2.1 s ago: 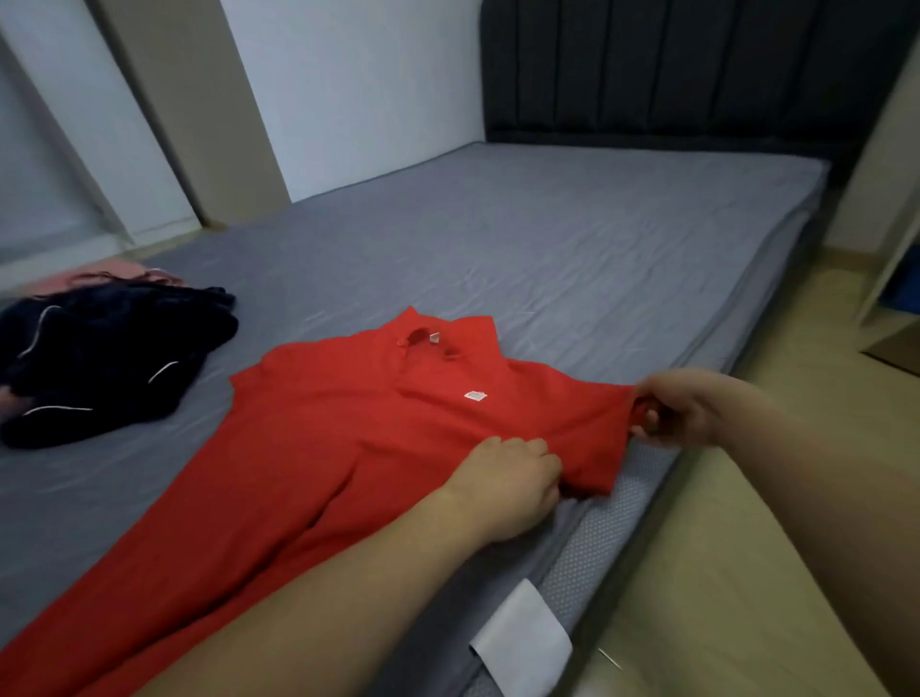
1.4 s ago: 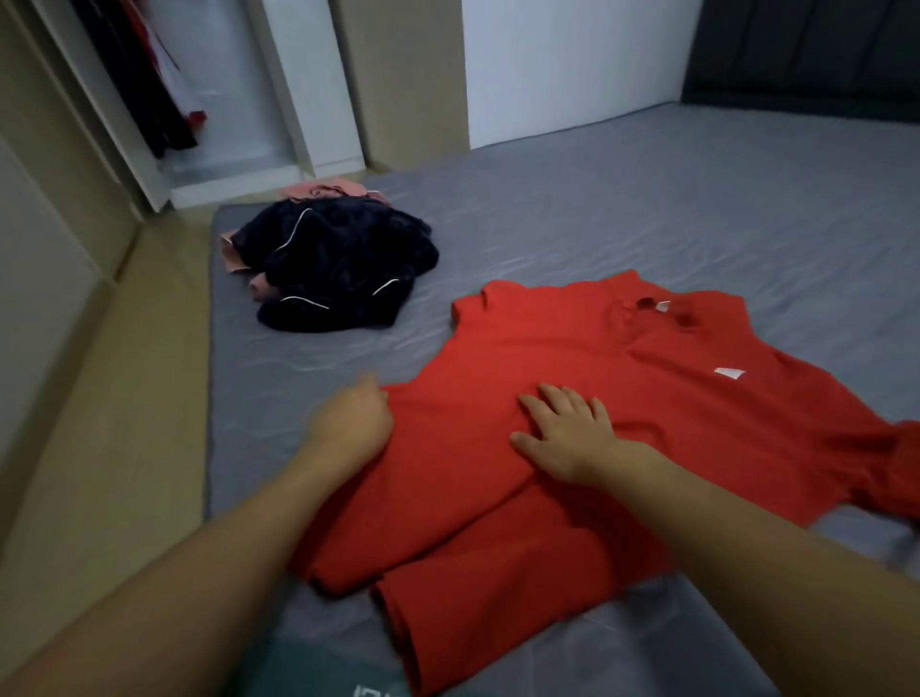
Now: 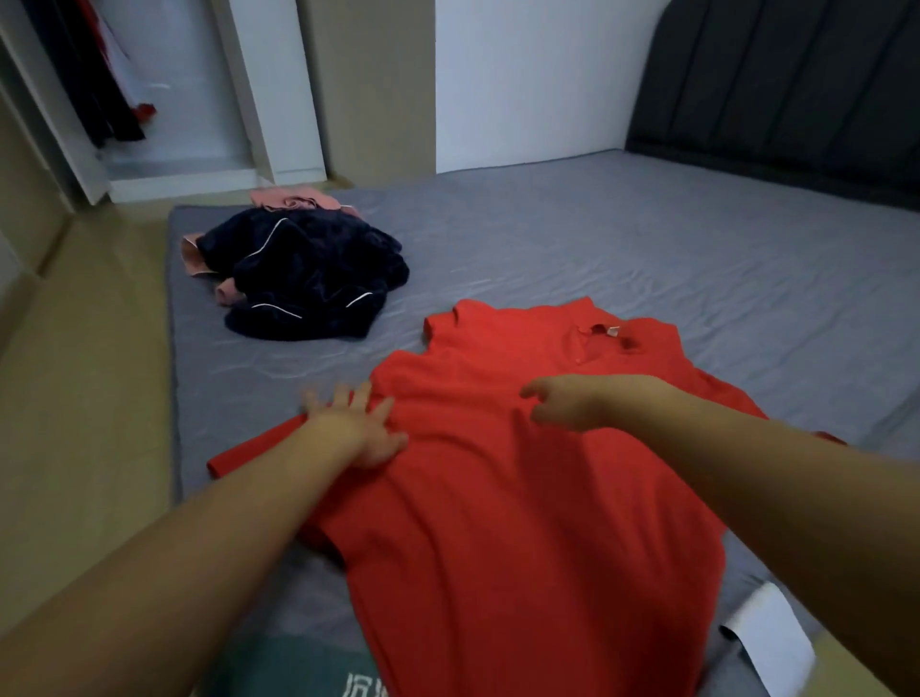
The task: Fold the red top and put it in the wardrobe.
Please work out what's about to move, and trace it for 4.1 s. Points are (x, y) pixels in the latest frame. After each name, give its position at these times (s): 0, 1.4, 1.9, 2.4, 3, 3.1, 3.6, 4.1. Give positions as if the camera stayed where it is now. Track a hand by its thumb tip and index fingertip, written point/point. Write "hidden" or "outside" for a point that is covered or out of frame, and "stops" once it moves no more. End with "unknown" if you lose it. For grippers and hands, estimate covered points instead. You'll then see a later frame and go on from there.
red polo shirt: (525, 481) (556, 429) (592, 432) (556, 456) (523, 458) (509, 452) (481, 440) (515, 442)
left hand: (408, 429)/(389, 395) (498, 309)/(505, 281) (579, 295)/(593, 282) (576, 338)/(575, 322) (478, 313)/(461, 290) (421, 314)/(388, 315) (415, 324)/(406, 323) (497, 327)/(503, 313)
right hand: (533, 409)/(525, 397) (636, 313)/(652, 302) (667, 317)/(679, 313) (604, 368)/(620, 344) (594, 371)/(607, 358) (574, 341)/(580, 321) (477, 321)/(465, 320) (521, 304)/(524, 310)

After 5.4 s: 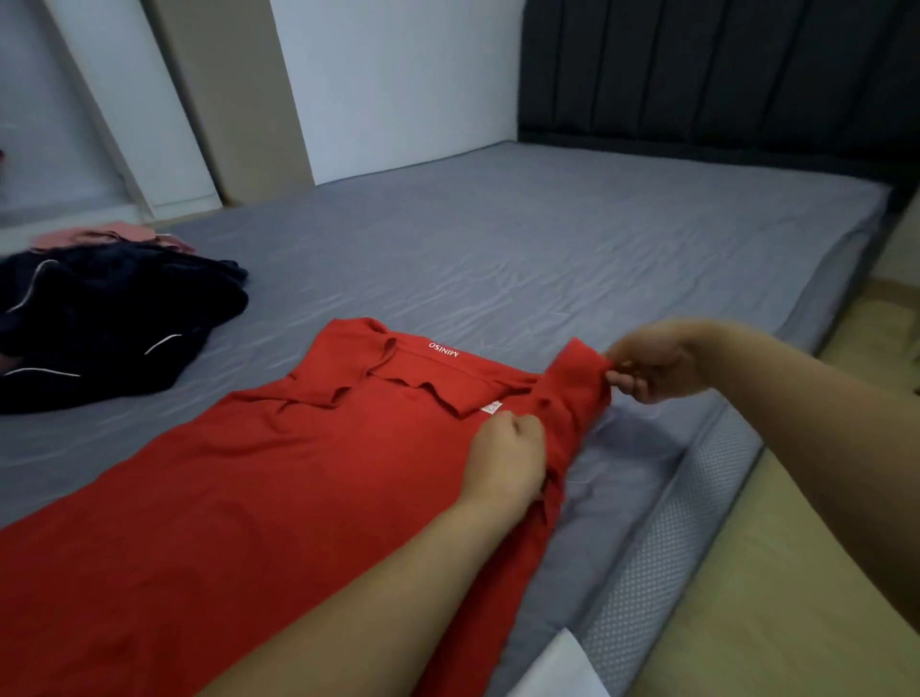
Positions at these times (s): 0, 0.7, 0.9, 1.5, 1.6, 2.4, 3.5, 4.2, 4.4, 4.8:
red polo shirt: (309, 525) (302, 544) (255, 565) (338, 527) (365, 480) (441, 449) (299, 314) (362, 326) (366, 446) (348, 431)
left hand: (522, 417)/(527, 442) (53, 543)/(21, 517) outside (164, 383)/(169, 372) (203, 340)/(202, 330) (326, 342)/(313, 328) (156, 220)/(174, 224) (305, 359)/(317, 346) (427, 526)/(392, 537) (332, 451)/(332, 460)
right hand: (607, 369)/(604, 373) (110, 665)/(159, 643) outside (382, 506)/(387, 528) (459, 443)/(459, 466) (524, 361)/(538, 366) (293, 169)/(292, 168) (476, 241)/(453, 246) (512, 372)/(497, 389) (461, 342)/(454, 360)

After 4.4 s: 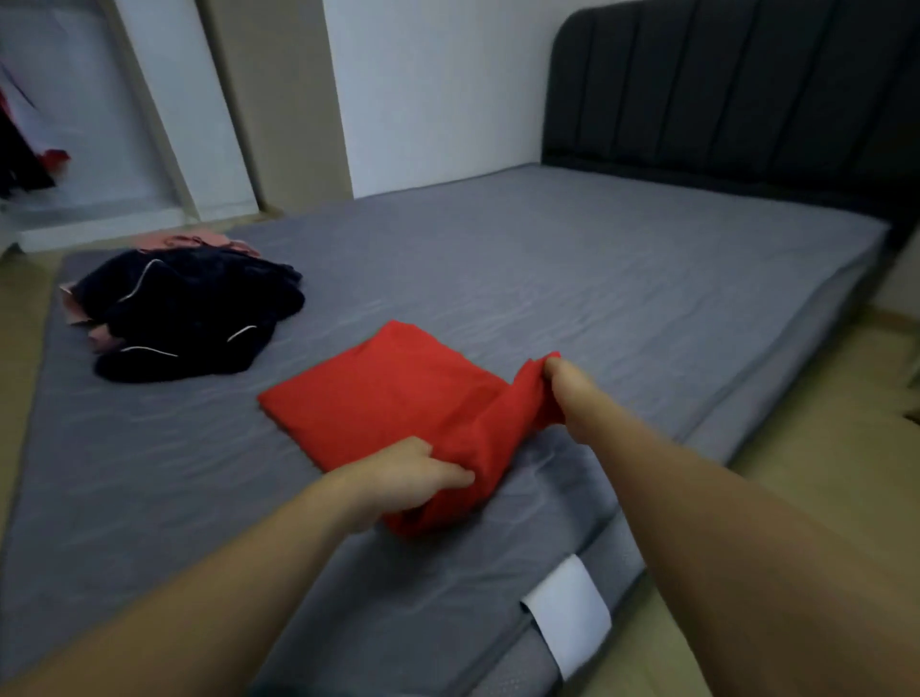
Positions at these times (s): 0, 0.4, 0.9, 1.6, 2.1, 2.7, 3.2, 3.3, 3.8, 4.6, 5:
red polo shirt: (424, 417) (400, 401) (347, 384) (348, 384) (360, 398) outside hidden hidden outside outside outside
left hand: (476, 472)/(448, 481) (403, 417)/(400, 425) (282, 384)/(292, 382) (394, 416)/(368, 383) (296, 385)/(294, 400) outside unknown
right hand: (538, 368)/(525, 382) (497, 343)/(491, 357) (398, 310)/(407, 316) (404, 336)/(431, 343) (396, 341)/(419, 356) outside unknown

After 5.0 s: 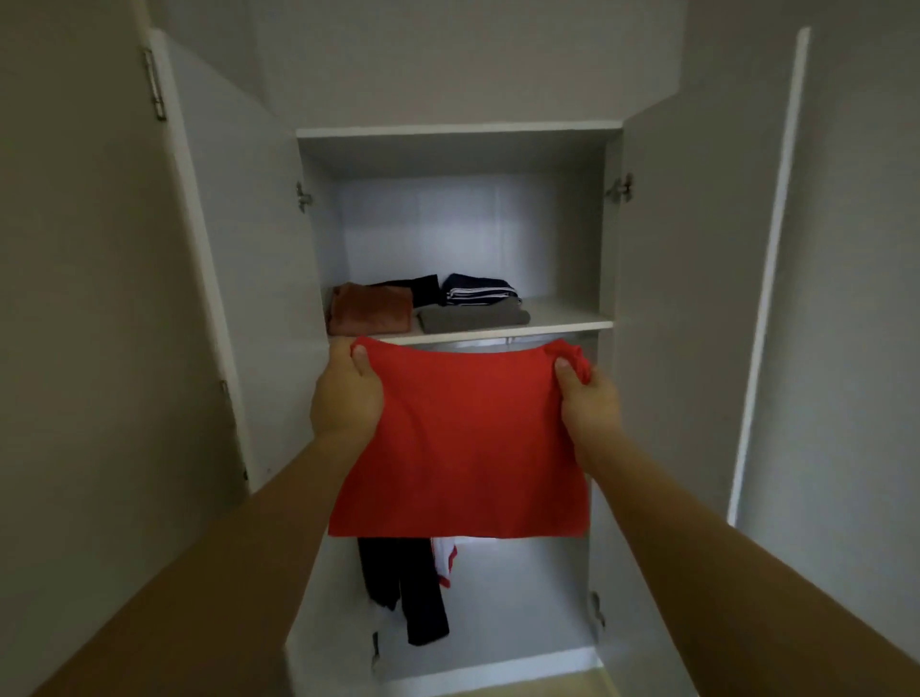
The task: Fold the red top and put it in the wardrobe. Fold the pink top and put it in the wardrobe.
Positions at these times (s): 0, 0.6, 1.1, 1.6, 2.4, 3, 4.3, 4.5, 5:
red polo shirt: (464, 443) (477, 289) (477, 320) (477, 319) (470, 302) hidden hidden hidden hidden
left hand: (355, 346)/(355, 352) (417, 263)/(413, 261) (433, 311)/(426, 311) (434, 307)/(423, 306) (607, 340)/(610, 315) outside unknown
right hand: (561, 358)/(557, 369) (515, 248)/(521, 255) (506, 304)/(509, 306) (503, 295)/(511, 302) (651, 349)/(675, 327) outside unknown

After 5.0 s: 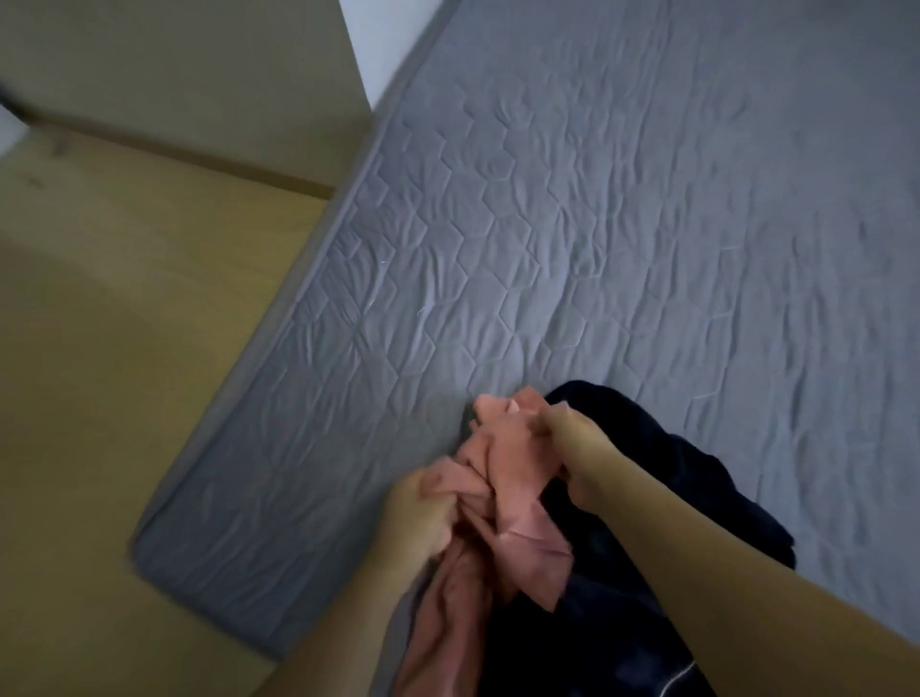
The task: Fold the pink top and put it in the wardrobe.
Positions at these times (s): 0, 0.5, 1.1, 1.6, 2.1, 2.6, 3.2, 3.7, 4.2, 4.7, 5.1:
pink long-sleeved top: (496, 510) (559, 207) outside outside outside hidden outside outside outside outside outside
left hand: (456, 486)/(464, 493) (399, 73)/(445, 37) outside (752, 516)/(719, 457) (841, 502)/(835, 526) unknown
right hand: (528, 423)/(522, 423) outside outside outside (873, 446)/(860, 458) unknown

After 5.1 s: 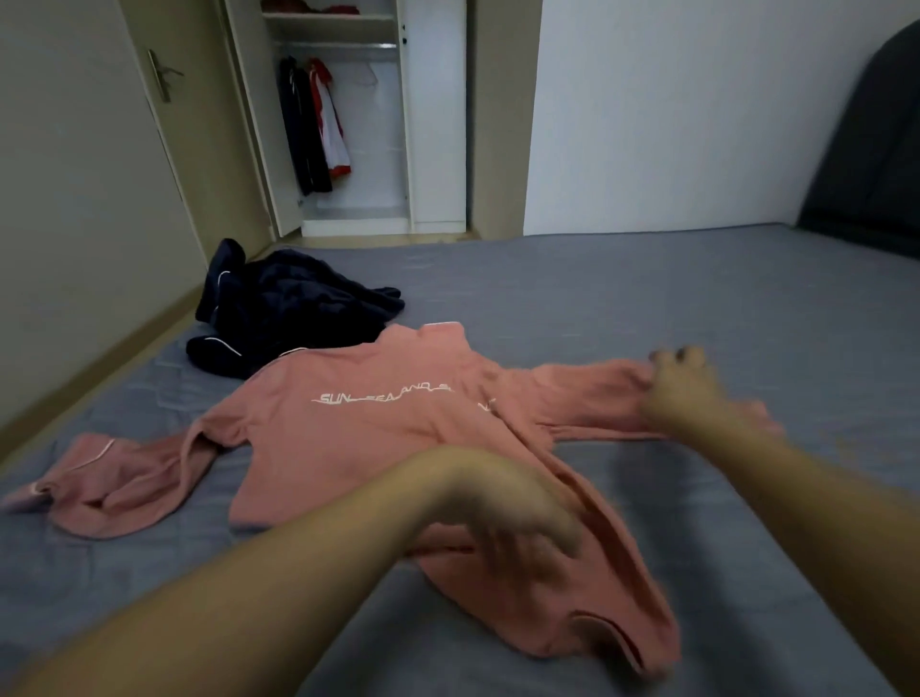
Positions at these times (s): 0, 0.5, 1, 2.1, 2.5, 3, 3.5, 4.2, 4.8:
pink long-sleeved top: (402, 453) (363, 452) (393, 470) (359, 560) (358, 519) (353, 529) (398, 491) (490, 433) (516, 421)
left hand: (568, 546)/(574, 557) (282, 488)/(281, 491) (326, 518)/(308, 506) (158, 510)/(129, 479) (88, 460)/(106, 463) (247, 467)/(242, 439) (546, 396)/(546, 381) (609, 389)/(593, 387) (663, 399)/(645, 398)
right hand: (648, 393)/(660, 365) (434, 472)/(468, 411) (537, 529)/(535, 530) (379, 509)/(397, 478) (213, 454)/(245, 419) (376, 424)/(389, 416) (722, 470)/(756, 421) (861, 444)/(907, 484) (811, 508)/(815, 442)

